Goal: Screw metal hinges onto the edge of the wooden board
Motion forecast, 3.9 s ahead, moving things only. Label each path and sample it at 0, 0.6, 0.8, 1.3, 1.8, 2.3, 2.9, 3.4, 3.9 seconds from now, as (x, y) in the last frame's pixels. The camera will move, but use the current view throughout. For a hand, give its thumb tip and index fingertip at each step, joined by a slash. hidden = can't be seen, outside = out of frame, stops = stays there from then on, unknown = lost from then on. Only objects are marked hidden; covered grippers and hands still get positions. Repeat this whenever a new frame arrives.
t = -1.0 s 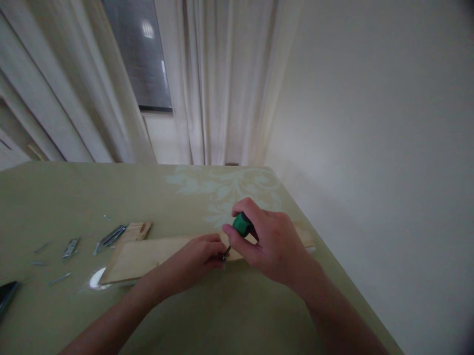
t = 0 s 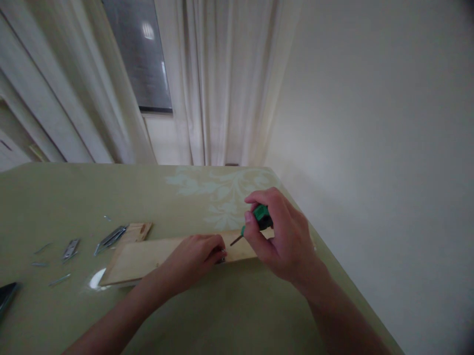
green-handled screwdriver: (256, 221) (231, 230) (231, 231) (227, 235) (229, 231) (230, 237) (231, 240) (236, 239) (248, 226)
small metal hinge: (221, 260) (217, 262) (215, 261) (215, 261) (215, 261) (217, 261) (217, 262) (219, 262) (160, 219)
left hand: (221, 252)/(220, 259) (212, 252)/(213, 261) (212, 248)/(213, 256) (100, 232)/(106, 234) (193, 245)/(191, 244) (213, 263)/(218, 259) (218, 262)/(222, 257) (216, 263)/(222, 257) (162, 219)/(161, 222)
right hand: (250, 215)/(244, 206) (223, 228)/(218, 224) (224, 230)/(219, 227) (222, 233)/(217, 232) (224, 228)/(222, 224) (228, 237)/(221, 235) (227, 238)/(222, 240) (232, 237)/(225, 236) (245, 220)/(246, 214)

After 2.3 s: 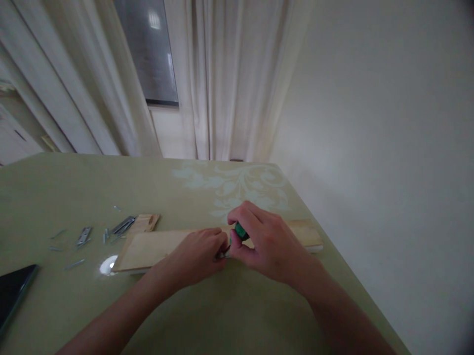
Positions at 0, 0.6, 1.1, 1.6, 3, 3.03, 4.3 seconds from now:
green-handled screwdriver: (239, 232) (240, 235) (246, 234) (259, 221) (234, 228) stops
small metal hinge: (224, 254) (223, 256) (225, 256) (168, 212) (119, 230) stops
left hand: (219, 256)/(223, 252) (223, 255)/(228, 251) (222, 256)/(227, 251) (169, 211)/(169, 215) (226, 258)/(227, 229) (226, 258)/(227, 230) (224, 257)/(224, 236)
right hand: (237, 231)/(230, 229) (236, 233)/(231, 234) (241, 231)/(235, 230) (255, 215)/(257, 209) (219, 218)/(233, 221) (217, 217)/(230, 220) (223, 189)/(231, 226)

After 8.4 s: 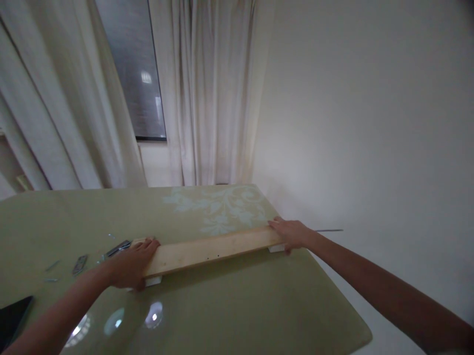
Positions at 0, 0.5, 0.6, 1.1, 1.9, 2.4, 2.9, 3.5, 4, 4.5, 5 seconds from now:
green-handled screwdriver: (317, 231) (286, 211) (269, 205) (245, 200) (214, 261) (157, 255) (111, 250) (115, 245) stops
long wooden board: (213, 248) (197, 256) (184, 250) (165, 239) (174, 238) stops
white support block: (150, 282) (130, 319) (116, 315) (95, 309) (89, 315) stops
white support block: (278, 248) (260, 234) (245, 227) (225, 215) stops
left hand: (136, 286)/(161, 251) (116, 324)/(134, 279) (100, 326)/(117, 281) (88, 319)/(105, 268) (223, 247)/(217, 262) unknown
right hand: (279, 252)/(268, 225) (255, 227)/(252, 220) (240, 221)/(238, 214) (219, 208)/(218, 202) (194, 318)/(198, 318) (206, 296)/(218, 292) (216, 276)/(219, 279) (220, 283)/(215, 237) unknown

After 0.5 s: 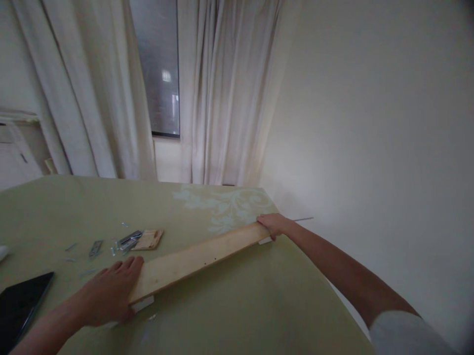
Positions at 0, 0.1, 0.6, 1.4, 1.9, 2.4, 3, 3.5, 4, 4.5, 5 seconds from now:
green-handled screwdriver: (295, 220) (278, 211) (253, 204) (221, 262) (166, 248) (124, 238) (128, 234) stops
long wooden board: (204, 254) (192, 247) (175, 234) (193, 236) stops
white support block: (139, 307) (126, 301) (108, 292) (103, 297) stops
white support block: (266, 240) (251, 231) (232, 217) stops
left hand: (125, 310)/(142, 269) (111, 309)/(127, 268) (100, 301)/(117, 255) (230, 249)/(223, 263) unknown
right hand: (261, 232)/(259, 225) (247, 224)/(245, 217) (226, 209)/(226, 203) (197, 315)/(201, 316) (212, 295)/(224, 293) (223, 277)/(226, 280) (228, 285)/(226, 238) unknown

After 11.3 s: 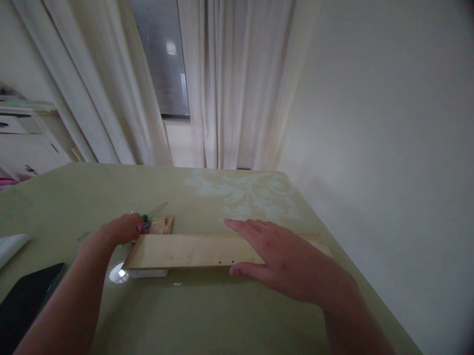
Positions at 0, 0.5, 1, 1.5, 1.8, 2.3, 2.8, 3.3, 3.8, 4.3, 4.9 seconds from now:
small metal hinge: hidden hidden (158, 204) (221, 214) (227, 211) (229, 211) (227, 223) (224, 231) (232, 238) (229, 261) (227, 262)
right hand: (231, 271)/(225, 223) (229, 271)/(223, 220) (224, 248)/(224, 211) (226, 219)/(226, 220) (236, 209)/(232, 213) (232, 216)/(236, 209) (226, 230)/(230, 223) (224, 231)/(226, 215) (233, 231)/(232, 223) (238, 259)/(234, 255) (234, 262)/(235, 262)

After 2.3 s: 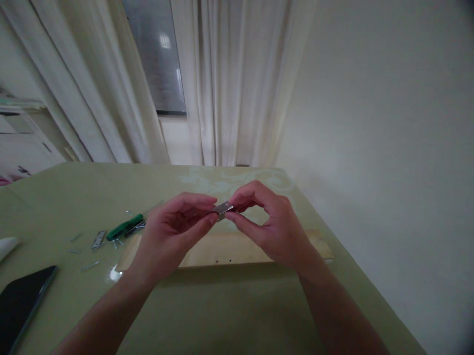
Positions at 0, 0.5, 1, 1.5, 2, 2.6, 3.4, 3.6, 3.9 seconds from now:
small metal hinge: (223, 209) (221, 222) (219, 231) (228, 238) (227, 260) (225, 261) (210, 279) (207, 284) hidden
left hand: (218, 217)/(214, 203) (216, 222)/(220, 218) (215, 223)/(221, 226) (226, 232)/(231, 231) (217, 262)/(218, 257) (213, 263)/(218, 266) (214, 262)/(220, 268) (211, 261)/(215, 269) (197, 293)/(206, 298)
right hand: (227, 215)/(231, 208) (220, 229)/(224, 222) (218, 231)/(220, 213) (229, 231)/(227, 222) (235, 258)/(231, 254) (231, 260)/(233, 261) (229, 259)/(230, 258) (230, 260)/(232, 258) (228, 262)/(233, 256)

